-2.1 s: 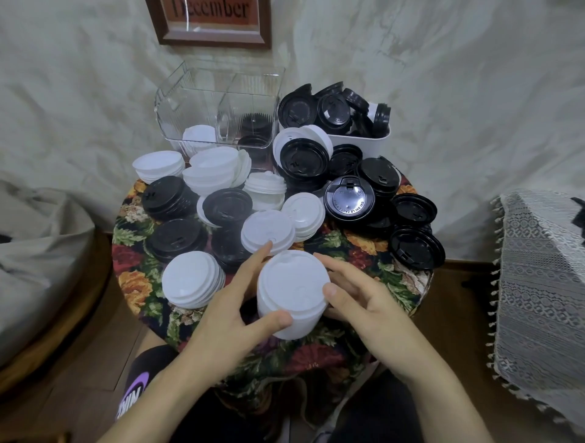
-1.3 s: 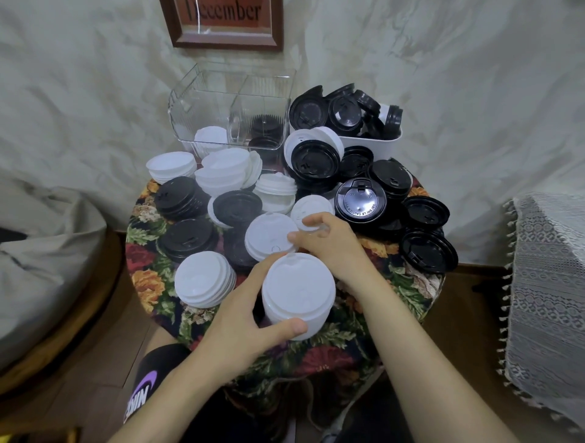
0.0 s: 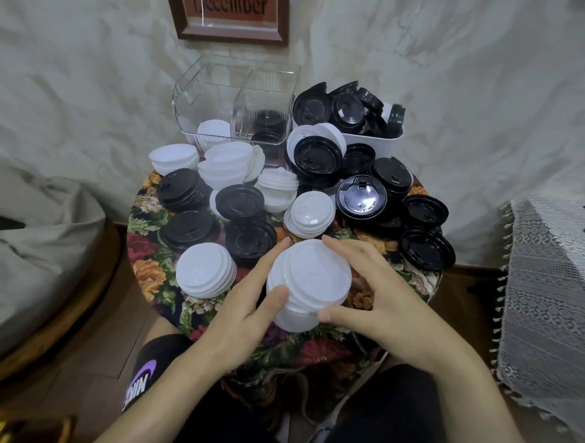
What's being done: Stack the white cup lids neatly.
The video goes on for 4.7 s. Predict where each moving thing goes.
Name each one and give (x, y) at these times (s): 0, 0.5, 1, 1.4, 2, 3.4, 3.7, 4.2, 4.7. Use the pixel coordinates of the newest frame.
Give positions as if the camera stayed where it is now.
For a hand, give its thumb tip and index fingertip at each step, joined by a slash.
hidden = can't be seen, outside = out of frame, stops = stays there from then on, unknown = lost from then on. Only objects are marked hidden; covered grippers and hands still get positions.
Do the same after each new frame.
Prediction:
tall stack of white lids: (298, 297) (295, 297) (297, 293) (300, 295) (301, 290) (304, 287) (317, 248) (318, 244) (319, 240)
short stack of white lids: (316, 272) (313, 272) (328, 268) (307, 271) (300, 275) hidden hidden hidden hidden
left hand: (295, 284)/(292, 238) (291, 287)/(285, 238) (303, 306)/(295, 242) (308, 310)/(296, 243) (295, 304)/(283, 239) (304, 315)/(298, 243) (320, 266)/(303, 206) (332, 261)/(305, 207) (337, 258)/(301, 202)
right hand: (316, 314)/(320, 237) (319, 310)/(331, 236) (323, 301)/(341, 244) (310, 301)/(322, 243) (313, 301)/(319, 252) (324, 289)/(322, 254) (334, 240)/(332, 212) (340, 208)/(336, 192) (334, 134)/(339, 139)

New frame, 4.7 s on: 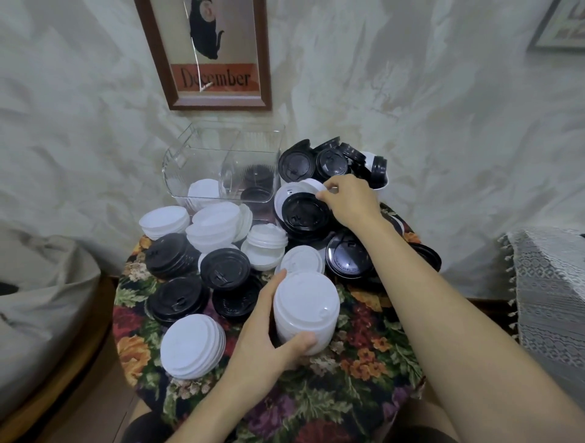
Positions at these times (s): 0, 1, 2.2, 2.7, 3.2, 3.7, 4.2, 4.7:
tall stack of white lids: (306, 312) (304, 314) (305, 316) (301, 304) (301, 301) (301, 301) (300, 304) (301, 309)
white cup lid: (314, 187) (306, 288) (306, 297) hidden hidden hidden hidden hidden
white cup lid: (291, 195) (291, 195) (291, 195) (291, 195) (291, 202) (309, 176) (306, 255) (312, 281)
left hand: (324, 336)/(287, 268) (318, 331)/(295, 271) (309, 324)/(289, 267) (310, 318)/(282, 264) stops
right hand: (319, 192)/(325, 195) (328, 319)/(320, 293) (308, 330)/(319, 270) (317, 273)/(313, 256) (306, 188)/(306, 184) (327, 160)/(322, 159) (323, 257)/(317, 238) (311, 308)/(302, 288)

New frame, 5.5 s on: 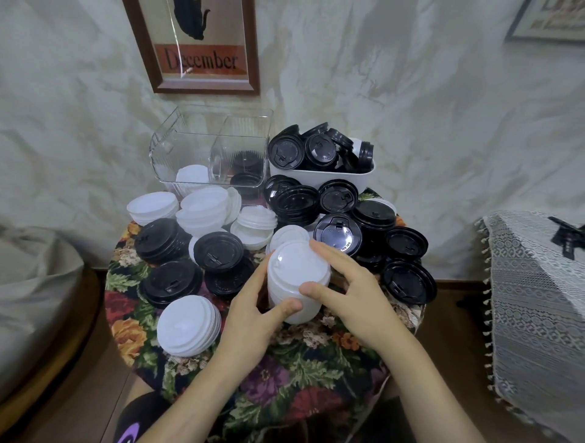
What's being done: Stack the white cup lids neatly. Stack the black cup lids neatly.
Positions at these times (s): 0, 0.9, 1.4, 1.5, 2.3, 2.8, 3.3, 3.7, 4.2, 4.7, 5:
tall stack of white lids: (297, 282) (300, 282) (300, 279) (300, 279) (300, 279) (300, 279) (315, 285) (349, 289) stops
stack of black lids: (374, 216) (374, 216) (372, 209) (370, 209) (330, 210) stops
wide glossy black lids: (409, 281) (409, 281) (409, 281) (409, 281) (409, 281) (409, 281) (409, 281) (409, 281) (414, 284) (396, 370) (286, 363)
left hand: (307, 298)/(286, 247) (312, 295)/(281, 243) (308, 297)/(281, 244) (308, 297)/(281, 244) (310, 295)/(280, 243) (310, 294)/(279, 244) (323, 304)/(296, 253) (359, 308)/(331, 255) (340, 328)/(321, 254) (333, 372)/(321, 307) (298, 394)/(279, 317)
right hand: (299, 287)/(308, 242) (369, 222)/(365, 208) (367, 212)/(373, 198) (367, 212)/(373, 198) (331, 230)/(333, 203) (340, 249)/(331, 246) (342, 258)/(324, 261) (380, 260)/(357, 270) (408, 305)/(403, 289) (418, 361)/(413, 361) (314, 352)/(309, 339)

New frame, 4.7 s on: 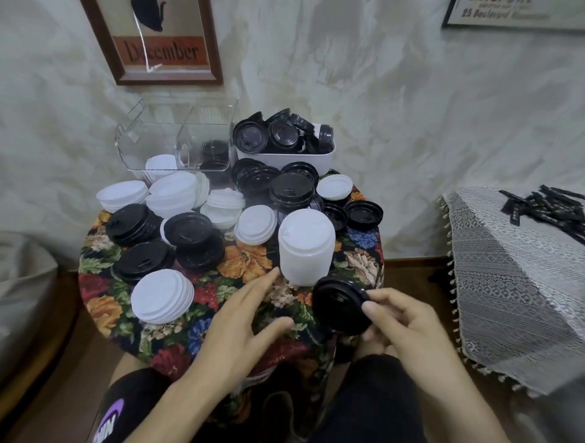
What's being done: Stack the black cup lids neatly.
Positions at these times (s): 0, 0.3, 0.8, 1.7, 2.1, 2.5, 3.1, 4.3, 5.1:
wide glossy black lids: (341, 305) (249, 309) (249, 286) (253, 286) (253, 286) (239, 321) (246, 314) (250, 332) (235, 311)
small glossy black lids: (363, 214) (363, 214) (363, 214) (363, 209) (323, 207) (258, 309) (292, 304) (253, 317) (262, 300)
left hand: (293, 320)/(280, 265) (263, 341)/(243, 277) (256, 296)/(244, 258) (268, 303)/(245, 252) (268, 304)/(242, 251) (265, 345)/(242, 264) (259, 339)/(242, 271) (260, 350)/(252, 283) (254, 329)/(238, 265)
right hand: (365, 304)/(360, 303) (279, 308)/(274, 297) (354, 276)/(343, 279) (368, 218)/(368, 221) (330, 225)/(327, 225) (283, 306)/(282, 293) (319, 305)/(311, 290) (263, 339)/(268, 278) (267, 331)/(278, 275)

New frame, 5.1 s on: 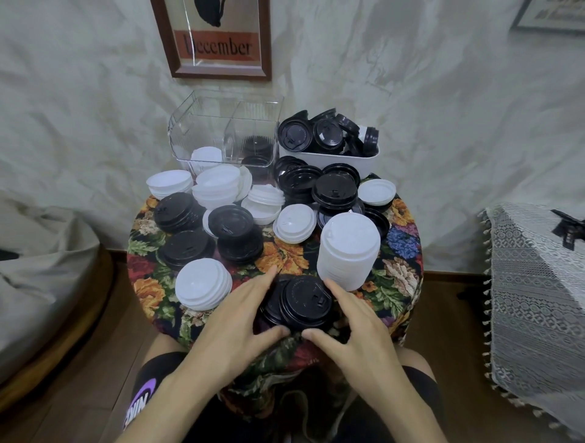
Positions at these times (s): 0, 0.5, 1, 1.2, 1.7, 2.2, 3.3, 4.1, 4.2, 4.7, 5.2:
wide glossy black lids: (276, 308) (287, 309) (273, 311) (271, 306) (273, 308) (272, 304) (264, 309) (275, 319) stops
small glossy black lids: (307, 301) (274, 262) stops
matte black lid stack: (231, 223) (231, 223) (231, 223) (230, 223) (258, 220) (261, 238) (288, 293) (305, 296) (307, 296) (282, 304) (301, 297)
left hand: (290, 328)/(279, 262) (268, 303)/(276, 282) (285, 332)/(268, 286) (282, 329)/(262, 278) (284, 329)/(261, 284) (284, 327)/(262, 279) (279, 338)/(255, 270) (283, 357)/(268, 279) (280, 351)/(266, 278) (283, 352)/(264, 271) (283, 329)/(272, 278)
right hand: (304, 331)/(320, 276) (282, 332)/(301, 269) (272, 263)/(255, 250) (248, 257)/(242, 224) (251, 246)/(254, 242) (264, 229)/(275, 250) (314, 289)/(301, 278) (297, 320)/(311, 268) (300, 321)/(319, 266) (283, 336)/(296, 267) (296, 326)/(312, 270)

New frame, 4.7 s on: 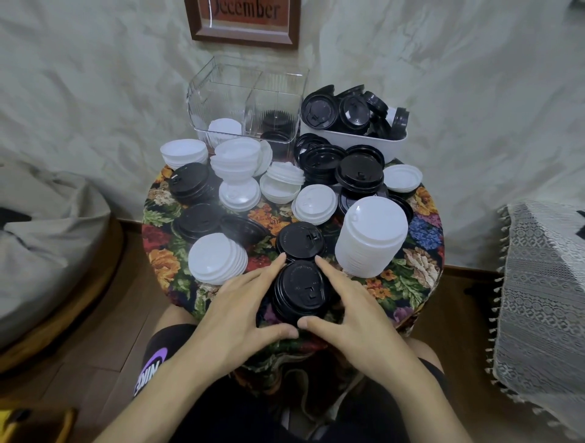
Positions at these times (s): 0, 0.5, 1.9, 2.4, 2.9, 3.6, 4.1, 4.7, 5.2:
wide glossy black lids: (291, 303) (289, 299) (291, 305) (290, 306) (294, 304) (291, 302) (275, 292) (274, 285) (277, 291)
matte black lid stack: (302, 286) (321, 280) (309, 283) (307, 285) (297, 290) (294, 290) (274, 282) (273, 276) (277, 278)
short black lid stack: (244, 229) (244, 229) (244, 229) (244, 229) (244, 229) (244, 229) (244, 229) (232, 210) (269, 258)
left hand: (299, 334)/(284, 251) (302, 311)/(291, 259) (302, 322)/(289, 269) (302, 321)/(291, 269) (299, 324)/(289, 258) (291, 318)/(278, 258) (283, 312)/(260, 250) (278, 305)/(260, 247) (262, 303)/(250, 264)
right hand: (300, 318)/(317, 249) (315, 309)/(333, 254) (308, 311)/(321, 256) (304, 311)/(315, 259) (302, 313)/(307, 259) (295, 310)/(307, 255) (280, 258)/(274, 239) (269, 225)/(264, 222) (302, 261)/(301, 242)

